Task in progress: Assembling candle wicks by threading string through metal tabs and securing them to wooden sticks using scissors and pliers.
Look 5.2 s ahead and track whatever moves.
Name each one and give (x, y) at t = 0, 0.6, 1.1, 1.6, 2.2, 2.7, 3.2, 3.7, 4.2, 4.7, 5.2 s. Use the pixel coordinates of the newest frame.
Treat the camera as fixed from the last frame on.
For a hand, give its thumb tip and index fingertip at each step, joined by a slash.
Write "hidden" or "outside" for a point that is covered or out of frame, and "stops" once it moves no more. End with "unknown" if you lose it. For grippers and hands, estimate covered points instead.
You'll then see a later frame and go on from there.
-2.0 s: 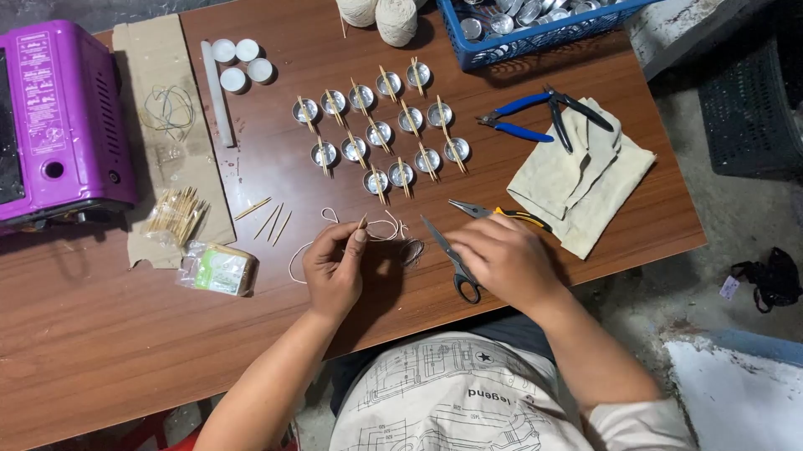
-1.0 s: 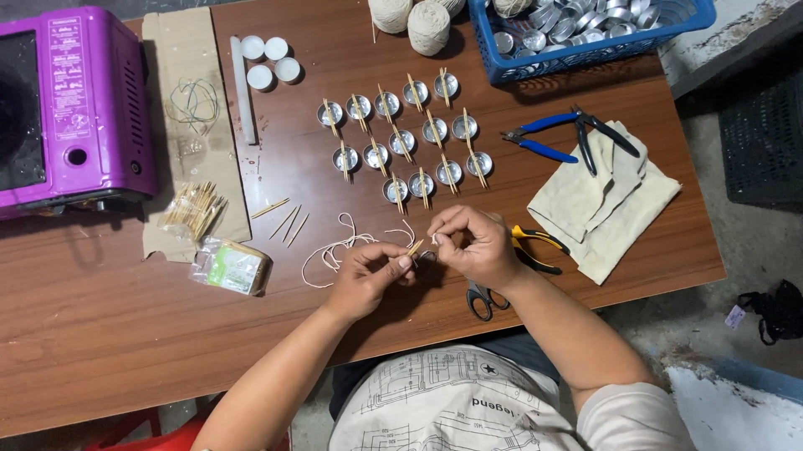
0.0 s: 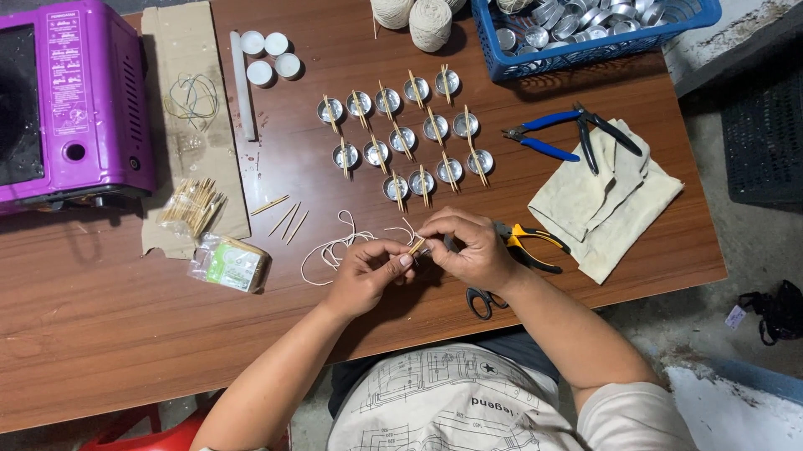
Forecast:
short white wick piece: (422, 249) (417, 253) (415, 253) (413, 253) (419, 248) (417, 252) (415, 238) (415, 234) (415, 237) (414, 251) (411, 235)
right hand: (425, 238)/(421, 235) (426, 236)/(416, 232) (422, 241)/(415, 239) (416, 243)/(408, 246) (422, 241)/(409, 230) (418, 240)/(410, 242) (421, 236)/(414, 210) (417, 242)/(413, 244) (427, 241)/(421, 213) (416, 240)/(406, 241) (422, 237)/(412, 220)

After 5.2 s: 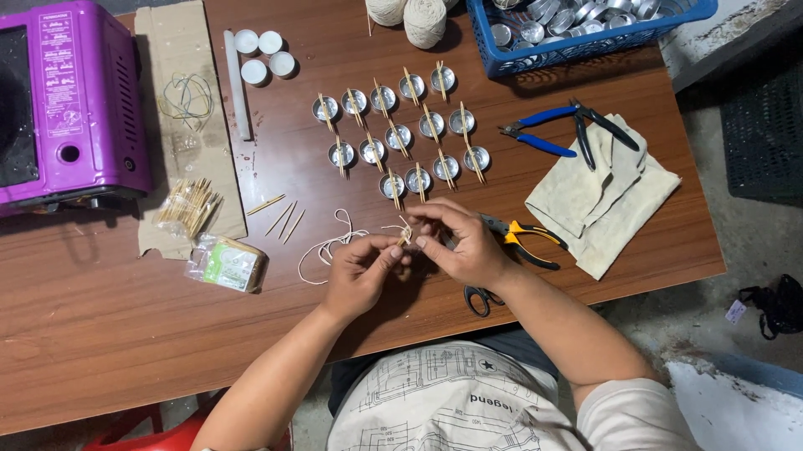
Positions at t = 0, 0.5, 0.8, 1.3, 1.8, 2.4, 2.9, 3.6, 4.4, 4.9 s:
yellow and black needle-nose pliers: (516, 233) (516, 233) (516, 233) (516, 233) (516, 233) (516, 233) (518, 235) (447, 293) (437, 299) (431, 298)
pair of wooden toothpicks: (405, 237) (403, 235) (408, 236) (406, 241) (405, 246) (388, 232) (391, 233) (395, 244) stops
short white wick piece: (408, 233) (404, 232) (409, 232) (408, 236) (406, 242) (389, 228) (393, 229) (396, 240) (391, 253) (394, 253)
left hand: (407, 250)/(411, 245) (400, 245)/(404, 236) (404, 248)/(408, 238) (408, 250)/(410, 242) (402, 252)/(401, 247) (390, 241)/(390, 237) (391, 243)/(390, 237) (397, 252)/(396, 245) (389, 257)/(389, 253) (391, 257)/(391, 253)
right hand: (418, 235)/(408, 218) (406, 242)/(405, 237) (408, 241)/(409, 242) (408, 244)/(411, 248) (409, 247)/(411, 251) (505, 269)/(503, 251) (516, 252)/(527, 222) (451, 305)/(442, 282) (440, 308)/(439, 286) (432, 307)/(432, 285)

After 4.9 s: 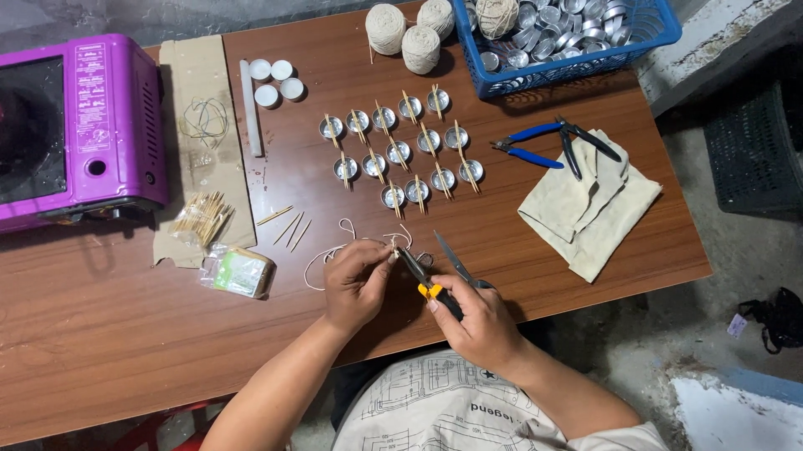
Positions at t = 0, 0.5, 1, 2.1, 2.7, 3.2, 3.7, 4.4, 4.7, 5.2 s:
short white wick piece: (395, 252) hidden hidden (401, 259) (394, 264) (396, 263) (395, 262) (395, 260) (395, 259) (410, 262)
left hand: (393, 256)/(393, 251) (396, 253)/(395, 250) (395, 251)/(395, 248) (390, 258)/(397, 257) (394, 255)/(379, 214) (393, 252)/(377, 212) (394, 261)/(399, 261) (405, 264)/(395, 253) (391, 261)/(394, 259) (386, 260)/(383, 245)

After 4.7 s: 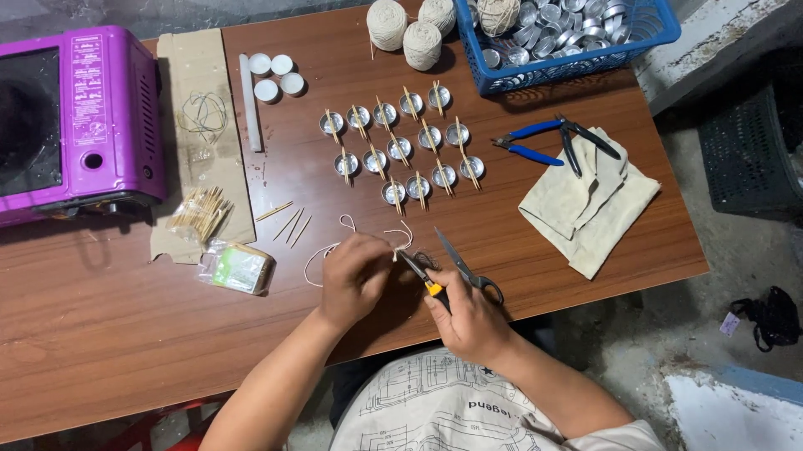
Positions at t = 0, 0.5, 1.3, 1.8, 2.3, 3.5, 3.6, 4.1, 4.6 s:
short white wick piece: (397, 254) (412, 257) hidden hidden (410, 264) hidden hidden (403, 261) (392, 245)
left hand: (393, 257)/(396, 254) (388, 255)/(385, 240) (408, 268)/(407, 259) (410, 261)/(404, 260) (389, 250)/(389, 256) (404, 264)/(401, 263) (404, 262)/(395, 257) (381, 242)/(395, 246) (402, 275)/(406, 281)

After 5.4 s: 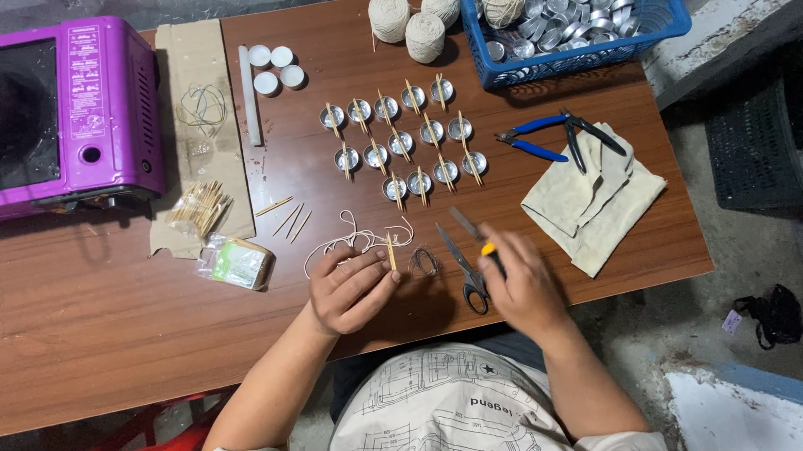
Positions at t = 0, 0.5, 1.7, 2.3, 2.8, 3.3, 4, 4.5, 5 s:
yellow and black needle-nose pliers: (488, 248) (502, 231) (491, 204) stops
pair of wooden toothpicks: (391, 253) (397, 257) (413, 267) (421, 265) (424, 262) (434, 254) (405, 235) stops
short white wick piece: (390, 242) (396, 244) (410, 257) (419, 255) (427, 252) (434, 249) (407, 227) stops
left hand: (394, 271)/(398, 278) (401, 280)/(404, 289) (415, 304)/(420, 307) (421, 303)/(424, 306) (422, 291)/(424, 303) (432, 277)/(434, 268) (399, 253)/(404, 258) stops
right hand: (486, 255)/(482, 223) (498, 243)/(500, 215) (428, 282)/(418, 278) (428, 277)/(423, 281) (427, 276)/(423, 281) (426, 262)/(425, 273) (476, 227)/(462, 227) (548, 18)/(535, 5) (527, 23)/(529, 20)

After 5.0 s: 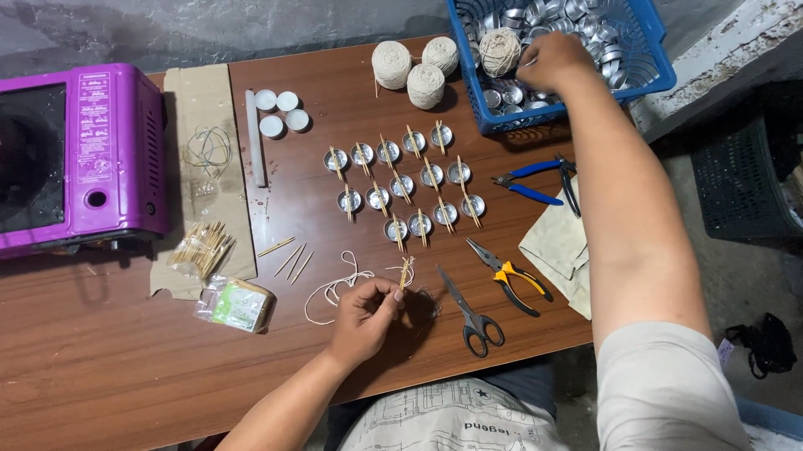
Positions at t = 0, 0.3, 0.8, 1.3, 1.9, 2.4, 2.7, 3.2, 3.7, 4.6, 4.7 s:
pair of wooden toothpicks: (405, 274) (407, 276) (405, 275) (404, 276) (404, 276) (364, 254) (343, 246) (364, 248) (359, 238) (367, 238) (367, 238)
short white wick piece: (408, 267) (408, 268) (407, 267) (407, 268) (405, 269) (361, 241) (339, 236) (365, 237) hidden hidden hidden
aluminium tealight cup: hidden hidden (546, 43) (549, 26) (477, 103) (411, 175) (367, 234) stops
left hand: (400, 292)/(402, 303) (401, 293)/(402, 304) (400, 293)/(401, 303) (399, 295)/(402, 304) (397, 294)/(400, 301) (366, 270)/(373, 275) (348, 261)/(357, 267) (373, 270)/(377, 273) (356, 254)/(353, 260) (366, 259)/(360, 266) (367, 260)/(360, 265)
right hand: (521, 72)/(523, 69) (532, 58)/(533, 41) (537, 57)/(535, 40) (536, 41)/(550, 12) (550, 47)/(538, 46) (412, 190)/(404, 160) (374, 249)/(356, 221) (394, 246)/(391, 224) (447, 236)/(451, 219) (456, 234)/(458, 217) (456, 235)/(457, 217)

